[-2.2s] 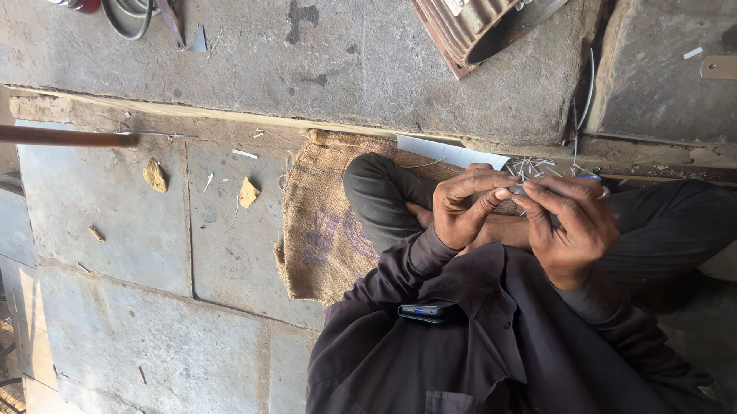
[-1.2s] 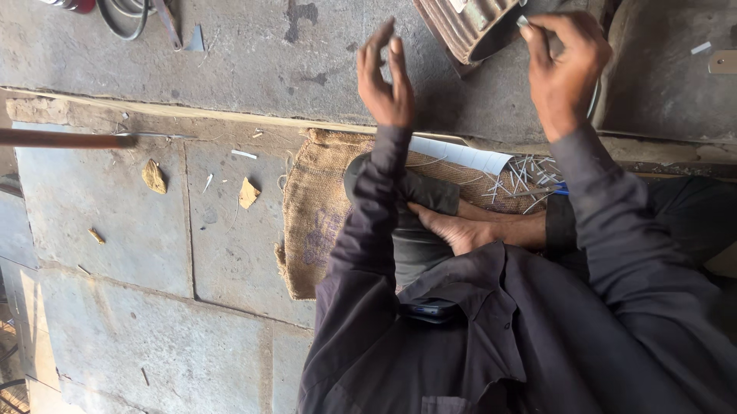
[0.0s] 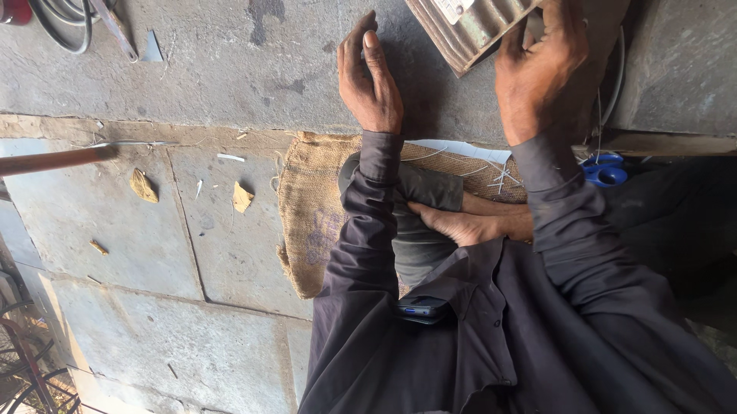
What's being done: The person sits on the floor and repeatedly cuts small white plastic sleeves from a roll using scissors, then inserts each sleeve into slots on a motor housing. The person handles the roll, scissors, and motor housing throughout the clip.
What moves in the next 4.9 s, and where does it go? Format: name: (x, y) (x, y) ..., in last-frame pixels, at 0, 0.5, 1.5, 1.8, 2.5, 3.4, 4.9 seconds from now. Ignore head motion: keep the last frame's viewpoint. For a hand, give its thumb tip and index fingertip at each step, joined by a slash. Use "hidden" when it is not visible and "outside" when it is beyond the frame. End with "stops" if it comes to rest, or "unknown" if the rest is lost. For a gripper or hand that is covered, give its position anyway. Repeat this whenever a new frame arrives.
left hand: (370, 43)/(370, 17) (371, 42)/(372, 16) (373, 37)/(377, 14) (373, 35)/(378, 15) (373, 31)/(377, 12) (395, 46)/(391, 29) (399, 53)/(393, 37)
right hand: (517, 24)/outside (520, 21)/(529, 2) (509, 23)/outside (514, 26)/(533, 6) (516, 20)/(528, 5) (522, 100)/(547, 58) outside

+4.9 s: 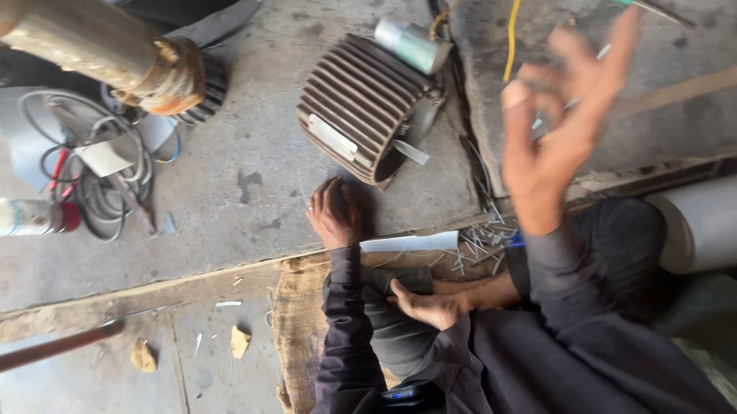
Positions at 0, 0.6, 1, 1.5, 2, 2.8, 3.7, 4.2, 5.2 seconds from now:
small folded white plastic sleeve: (411, 152) (401, 147) (396, 142) (396, 141) (410, 146) (405, 137) (403, 145) stops
right hand: (511, 101)/(568, 54) (402, 171)/(416, 142) (397, 152)/(407, 144) (400, 147)/(405, 145) (410, 163)/(423, 134) (399, 141)/(406, 129) (652, 231)/outside (444, 195)/(451, 167) (404, 145)/(413, 136)

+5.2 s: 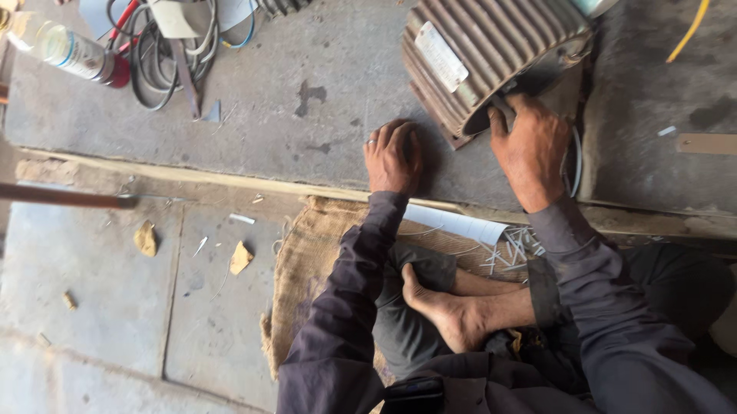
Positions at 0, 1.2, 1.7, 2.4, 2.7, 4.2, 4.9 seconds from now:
left hand: (412, 137)/(412, 126) (413, 137)/(411, 126) (407, 141)/(408, 128) (409, 141)/(408, 128) (402, 138)/(400, 126) (381, 72)/(384, 62) (373, 66)/(382, 64)

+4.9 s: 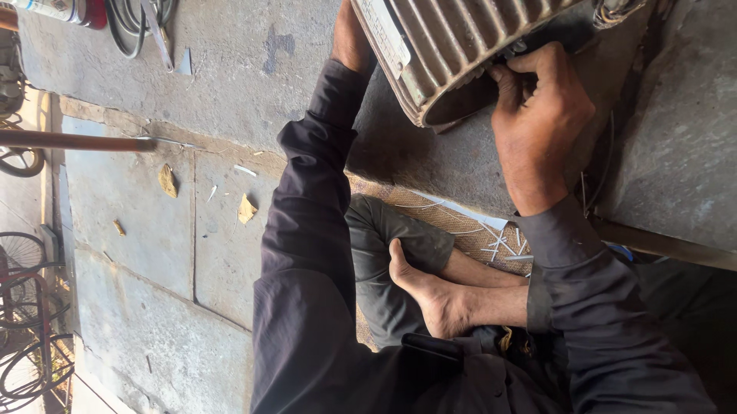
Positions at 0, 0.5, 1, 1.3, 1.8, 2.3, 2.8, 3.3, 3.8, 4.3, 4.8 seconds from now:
blue-handled scissors: (616, 251) (616, 251) (616, 251) (616, 251) (616, 251) (616, 251) (616, 251) (616, 251) (616, 251) (616, 251) (590, 254)
left hand: outside outside outside outside outside outside outside outside (292, 12)/outside (327, 270)/(358, 251) (350, 270)/(379, 257)
right hand: (499, 68)/(518, 70) (506, 72)/(520, 72) (503, 73)/(521, 74) (504, 75)/(523, 75) (500, 72)/(526, 73) (497, 76)/(518, 74) (496, 73)/(519, 71) (499, 76)/(520, 72) (510, 127)/(523, 121) (555, 278)/(563, 262) (603, 262)/(602, 248)

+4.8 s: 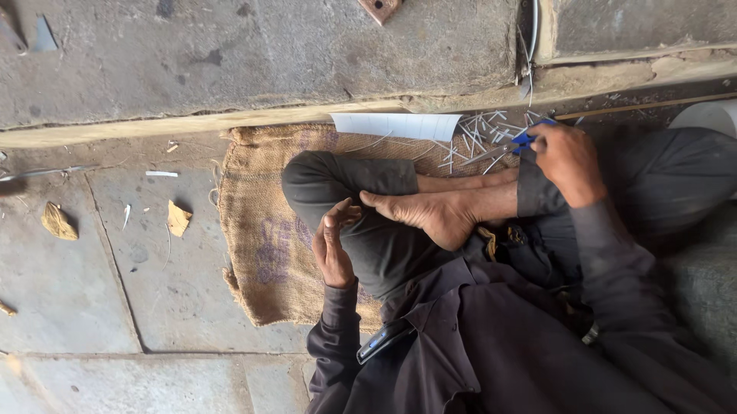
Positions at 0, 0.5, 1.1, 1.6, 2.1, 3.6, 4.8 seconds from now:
blue-handled scissors: (524, 140) (556, 152) (612, 171) (505, 245) (527, 241) (527, 241) (558, 229)
wide white plastic sheet: (396, 125) (396, 125) (395, 122) (399, 138) (386, 143) stops
narrow white plastic strip: hidden hidden hidden hidden hidden (467, 152) (437, 138)
left hand: (325, 219)/(348, 203) (348, 211)/(363, 195) (395, 141)/(397, 110) (375, 143)/(380, 129) (401, 181)/(407, 153) (469, 171)/(464, 155) (454, 147)/(461, 143)
right hand: (536, 142)/(532, 132) (506, 150)/(505, 145) (612, 171)/(609, 157) (494, 251)/(502, 232) (544, 30)/(551, 14) (498, 167)/(517, 139) (562, 255)/(556, 217)

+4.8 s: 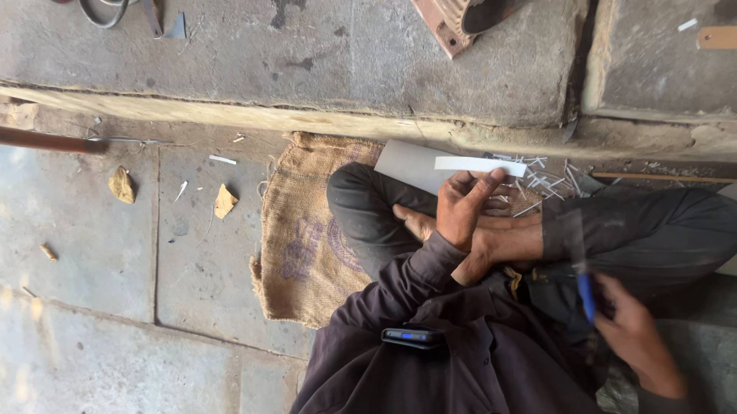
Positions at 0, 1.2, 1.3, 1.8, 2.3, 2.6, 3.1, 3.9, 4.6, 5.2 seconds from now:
blue-handled scissors: (584, 282) (536, 217) (535, 216) (536, 215) (534, 215) (535, 212) (534, 212) hidden hidden hidden
narrow white plastic strip: (480, 166) (510, 169) (509, 168) (510, 167) (510, 167) (510, 166) (508, 163) (546, 268) (533, 213) (535, 222)
left hand: (494, 175)/(501, 175) (524, 177)/(528, 177) (524, 176)/(529, 176) (525, 176)/(529, 176) (527, 177)/(531, 176) (527, 176)/(532, 175) (528, 173)/(531, 174) (538, 255)/(561, 227) (527, 209)/(520, 189) (531, 195)/(529, 182)
right hand: (585, 307)/(582, 270) (518, 241)/(527, 200) (519, 241)/(526, 200) (516, 239)/(527, 199) (516, 234)/(523, 205) (516, 233)/(525, 201) (514, 233)/(530, 202) (549, 257)/(556, 242) (546, 188)/(546, 176) (545, 193)/(550, 181)

